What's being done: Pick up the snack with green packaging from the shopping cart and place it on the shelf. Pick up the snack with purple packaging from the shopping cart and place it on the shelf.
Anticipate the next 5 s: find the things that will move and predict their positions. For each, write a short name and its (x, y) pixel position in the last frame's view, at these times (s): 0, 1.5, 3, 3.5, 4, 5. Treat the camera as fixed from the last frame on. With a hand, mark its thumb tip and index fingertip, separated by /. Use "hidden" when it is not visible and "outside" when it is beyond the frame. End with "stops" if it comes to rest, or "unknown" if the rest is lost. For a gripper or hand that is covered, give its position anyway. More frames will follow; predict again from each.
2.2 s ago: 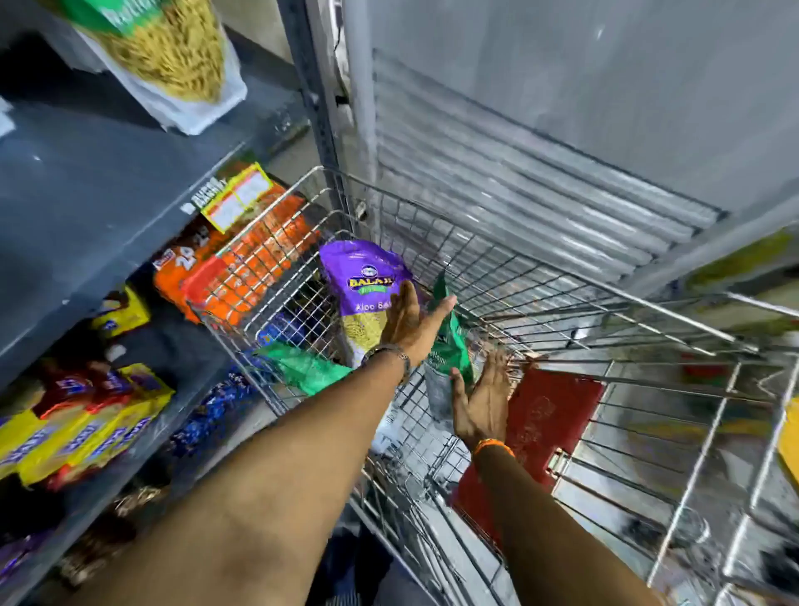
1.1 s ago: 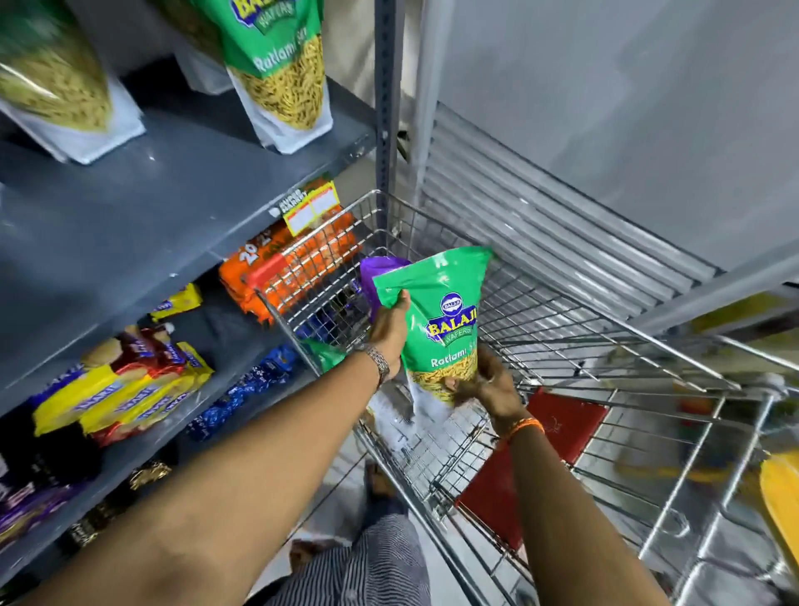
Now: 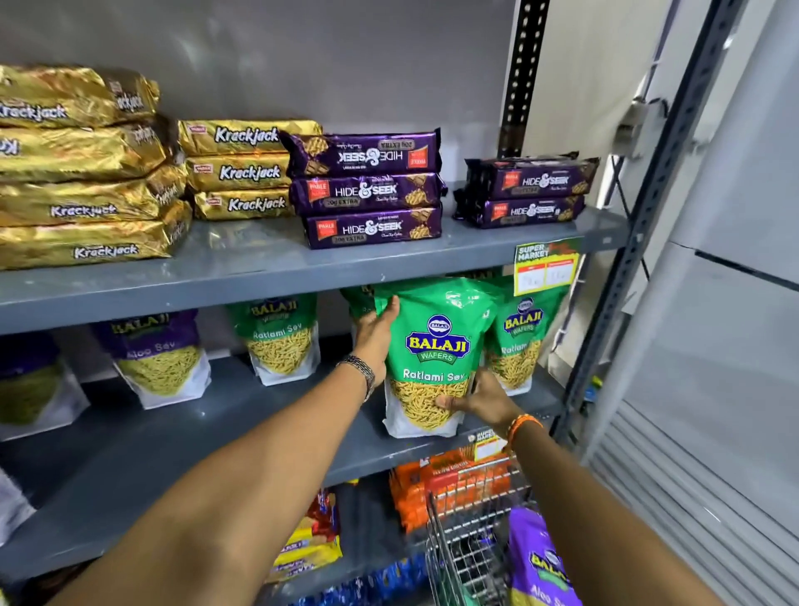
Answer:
green Balaji Ratlami Sev pouch: (431, 359) (415, 342) stops
purple Balaji Aloo Sev pouch: (543, 566) (543, 566) (553, 523) (321, 434) (124, 408) (92, 411)
left hand: (401, 296)/(396, 309) (513, 483)/(512, 480) (519, 481)/(516, 484) (273, 404)/(273, 407) (68, 391)/(51, 404) (181, 442)/(151, 429)
right hand: (437, 404)/(444, 372) outside/(606, 585) (546, 586)/(561, 559) (318, 494)/(337, 460) (144, 457)/(157, 421) (326, 431)/(333, 381)

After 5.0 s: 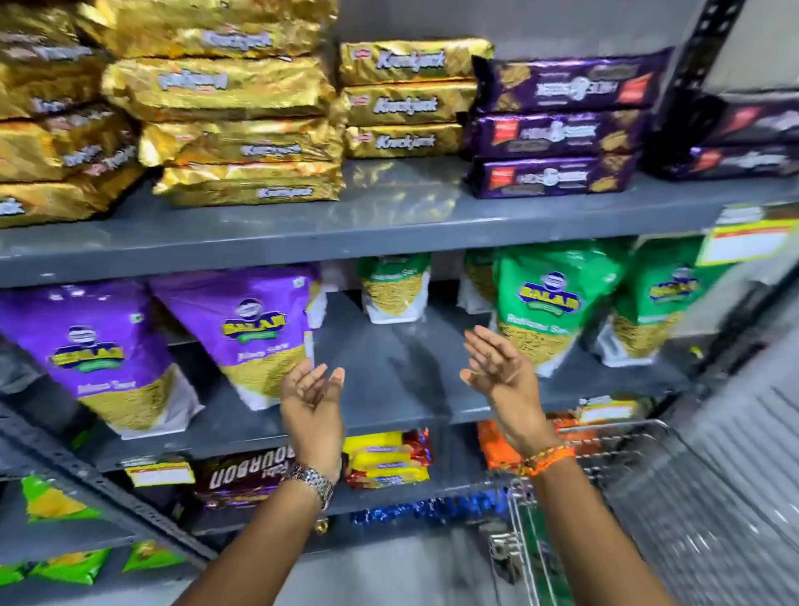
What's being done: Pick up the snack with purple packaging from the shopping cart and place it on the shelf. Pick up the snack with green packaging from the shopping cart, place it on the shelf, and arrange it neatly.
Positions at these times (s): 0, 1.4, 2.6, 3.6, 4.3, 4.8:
green Balaji Ratlami Sev pouch: (547, 550) (587, 602) (531, 391) (458, 322) (433, 325) (418, 323)
left hand: (341, 376)/(315, 361) (581, 549)/(586, 550) (489, 327)/(494, 335) (427, 275)/(420, 258) (437, 378)/(412, 348) (431, 379)/(402, 345)
right hand: (465, 386)/(474, 339) outside (526, 449)/(529, 404) (519, 290)/(523, 296) (540, 361)/(547, 332) (544, 364)/(545, 336)

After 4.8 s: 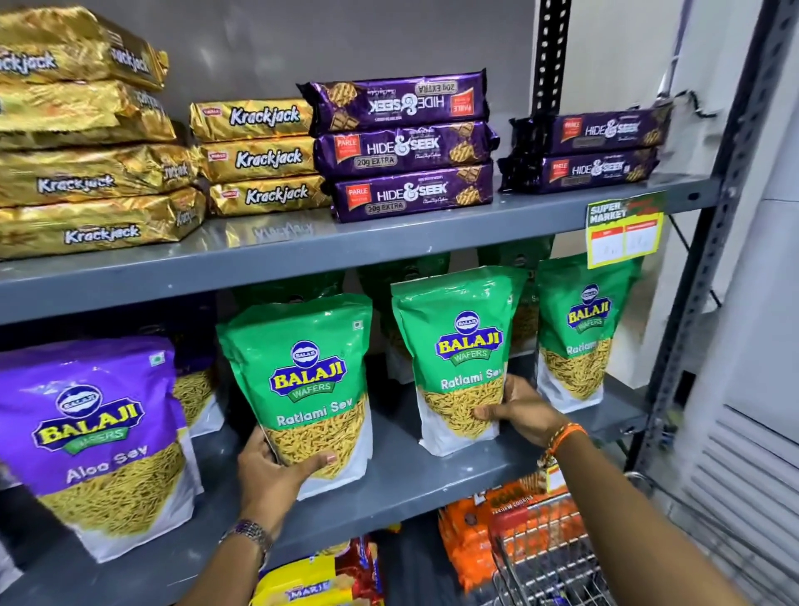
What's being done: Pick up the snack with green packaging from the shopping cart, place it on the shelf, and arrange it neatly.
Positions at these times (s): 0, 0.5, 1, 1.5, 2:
purple Balaji Aloo Sev pouch: (95, 442) (95, 442) (95, 442) (130, 436) (138, 433)
green Balaji Ratlami Sev pouch: (308, 390) (309, 391) (312, 393) (317, 391) (331, 386)
left hand: (335, 462)/(299, 425) (336, 460)/(302, 424) (233, 470)/(197, 446) (115, 533)/(51, 494) (131, 528)/(110, 480)
right hand: (474, 419)/(469, 388) (476, 417)/(468, 387) (482, 406)/(516, 380) (284, 478)/(338, 429) (299, 476)/(349, 412)

